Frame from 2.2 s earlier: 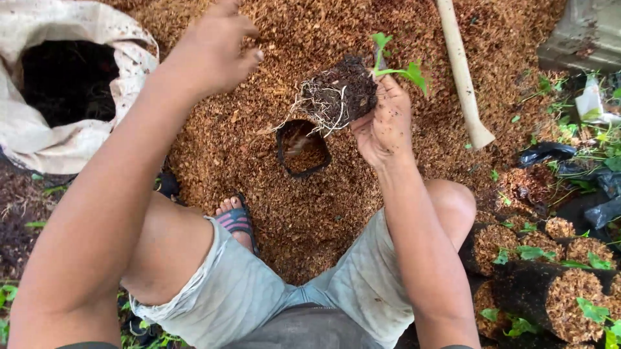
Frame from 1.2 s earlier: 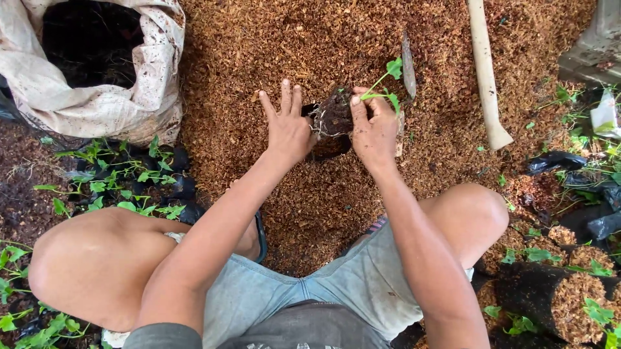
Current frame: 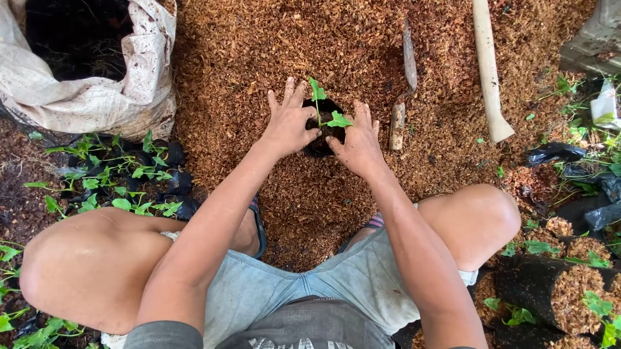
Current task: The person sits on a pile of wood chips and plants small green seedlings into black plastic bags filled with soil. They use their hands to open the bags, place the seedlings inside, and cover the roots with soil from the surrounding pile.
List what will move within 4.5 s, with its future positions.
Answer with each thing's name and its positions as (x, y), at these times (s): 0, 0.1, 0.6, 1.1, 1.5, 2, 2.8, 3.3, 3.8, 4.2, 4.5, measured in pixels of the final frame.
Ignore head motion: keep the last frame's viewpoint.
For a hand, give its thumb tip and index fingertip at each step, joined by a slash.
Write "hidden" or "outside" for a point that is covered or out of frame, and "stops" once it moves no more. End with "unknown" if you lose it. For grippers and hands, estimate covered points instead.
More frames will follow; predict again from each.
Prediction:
green seedling with soil root ball: (321, 124) (321, 124) (324, 124) (314, 109) (313, 107) (309, 97) (304, 87) (311, 108) (317, 128) (322, 142) (323, 148)
small black plastic planting bag: (322, 129) (324, 129) (326, 129) (315, 115) (317, 117) (311, 119) stops
left hand: (314, 132)/(316, 114) (314, 132)/(316, 116) (316, 127)/(317, 119) (306, 110)/(305, 107) (306, 110)/(302, 108) (304, 101)/(300, 98) (299, 95)/(297, 91) (302, 105)/(302, 104) (313, 117)/(308, 123) (314, 124)/(311, 129) (306, 128)/(308, 132)
right hand: (328, 142)/(340, 119) (334, 140)/(344, 124) (337, 159)/(344, 142) (305, 151)/(315, 148) (314, 158)/(340, 132) (332, 168)/(336, 145) (311, 107)/(324, 94) (341, 155)/(359, 149) (341, 162)/(345, 153) (299, 96)/(302, 89) (289, 74)/(299, 87)

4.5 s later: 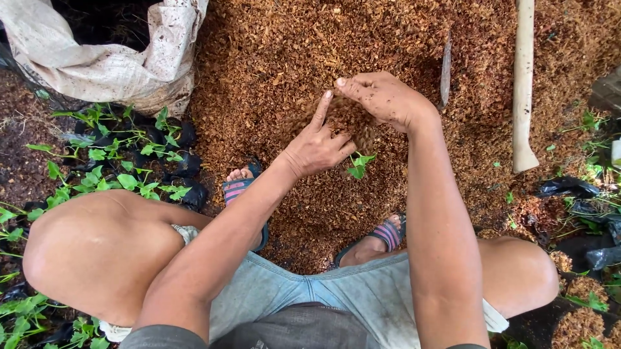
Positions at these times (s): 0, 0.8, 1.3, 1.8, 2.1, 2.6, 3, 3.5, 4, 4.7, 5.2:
green seedling with soil root ball: (355, 159) (358, 132) (360, 151) (359, 138) (358, 131) (362, 139) (368, 134) (359, 130) (346, 138) (352, 134) (352, 136)
small black plastic planting bag: (344, 124) (344, 124) (359, 134) (355, 136) (354, 137) (357, 132) (357, 132) (353, 136) (347, 134) (352, 135) (351, 140)
left hand: (339, 135)/(341, 140) (344, 118)/(343, 117) (351, 130)/(351, 134) (347, 119)/(345, 122) (343, 118)/(342, 117) (341, 123)/(347, 124) (350, 132)/(354, 126) (345, 133)/(349, 119) (331, 133)/(333, 130) (332, 112)/(332, 84) (337, 135)/(338, 116)
right hand: (342, 81)/(345, 93) (378, 123)/(378, 129) (387, 135)/(376, 126) (363, 151)/(363, 144) (357, 148)/(357, 139) (352, 152)/(367, 126) (358, 148)/(375, 122) (365, 151)/(365, 132) (355, 154)/(352, 134) (387, 143)/(376, 146) (378, 141)/(368, 142)

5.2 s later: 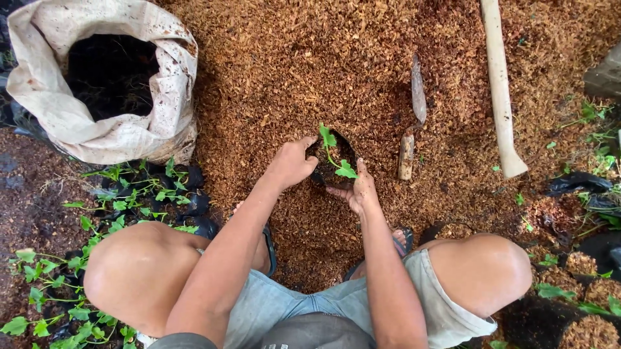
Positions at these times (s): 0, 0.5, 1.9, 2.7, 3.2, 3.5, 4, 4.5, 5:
green seedling with soil root ball: (332, 158) (309, 139) (257, 18) (323, 96) (322, 103) (337, 110) stops
small black plastic planting bag: (332, 162) (315, 148) (271, 52) (329, 120) (326, 127) (335, 133) stops
left hand: (315, 160)/(317, 142) (294, 149)/(295, 147) (248, 78)/(250, 83) (303, 126)/(303, 125) (319, 131)/(294, 119) (304, 124)/(299, 112) (329, 136)/(325, 128) (330, 135)/(328, 116) (327, 140)/(328, 115)
right hand: (360, 158)/(354, 159) (356, 150)/(345, 156) (303, 101)/(312, 86) (330, 163)/(335, 157) (356, 149)/(358, 136) (346, 134)/(347, 130) (344, 146)/(373, 125) (343, 143)/(360, 126) (343, 185)/(358, 164)

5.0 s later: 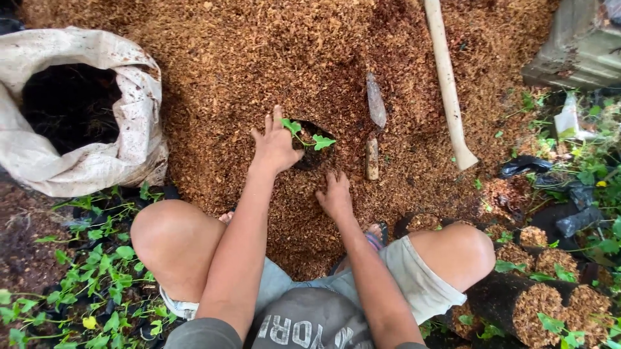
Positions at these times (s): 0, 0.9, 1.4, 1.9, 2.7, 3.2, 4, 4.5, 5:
green seedling with soil root ball: (308, 142) (308, 142) (308, 142) (308, 142) (304, 152) (303, 156) (307, 146) (308, 137) (317, 135)
left hand: (298, 155)/(295, 132) (303, 143)/(299, 145) (299, 154)/(293, 139) (292, 157)/(289, 133) (297, 151)/(299, 147) (300, 149)/(299, 143) (286, 145)/(291, 124) (283, 141)/(279, 145) (289, 148)/(286, 150)
right hand: (319, 194)/(330, 173) (305, 167)/(308, 157) (313, 158)/(322, 152) (327, 169)/(333, 163) (330, 122)/(327, 123) (272, 115)/(283, 126) (347, 112)/(336, 120) (329, 148)/(332, 155) (336, 153)/(338, 160)

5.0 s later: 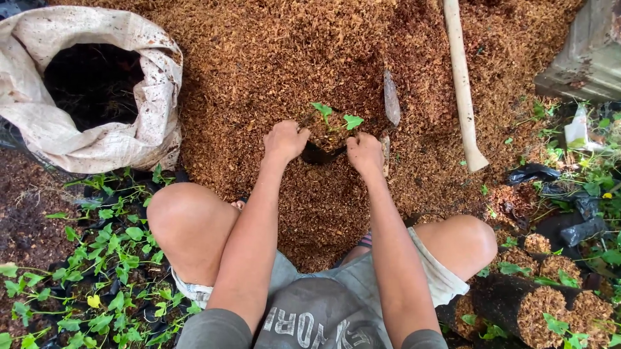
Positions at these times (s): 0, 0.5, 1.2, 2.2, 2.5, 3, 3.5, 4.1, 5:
left hand: (303, 135)/(299, 138) (308, 147)/(299, 154) (308, 139)/(300, 144) (316, 145)/(318, 138) (320, 149)/(322, 146) (322, 149)/(315, 144) (306, 138)/(305, 125) (296, 128)/(296, 116) (307, 144)/(300, 135)
right hand: (349, 143)/(351, 151) (348, 144)/(345, 143) (318, 160)/(314, 154) (355, 139)/(349, 134) (345, 150)/(338, 147) (339, 152)/(336, 152) (361, 143)/(354, 138) (320, 194)/(335, 177) (321, 153)/(326, 146)

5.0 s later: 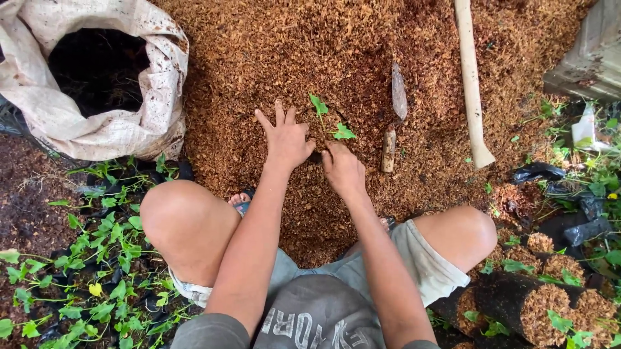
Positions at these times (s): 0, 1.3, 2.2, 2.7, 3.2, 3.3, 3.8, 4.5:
left hand: (312, 141)/(305, 132) (311, 142)/(305, 135) (310, 141)/(294, 130) (304, 137)/(290, 118) (309, 147)/(294, 123) (304, 136)/(291, 108) (303, 130)/(299, 103) (315, 165)/(318, 154)
right hand: (326, 151)/(330, 144) (325, 152)/(339, 150) (348, 131)/(351, 129) (343, 153)/(346, 160) (344, 141)/(347, 149) (344, 142)/(346, 151) (334, 160)/(333, 171) (346, 161)/(334, 152)

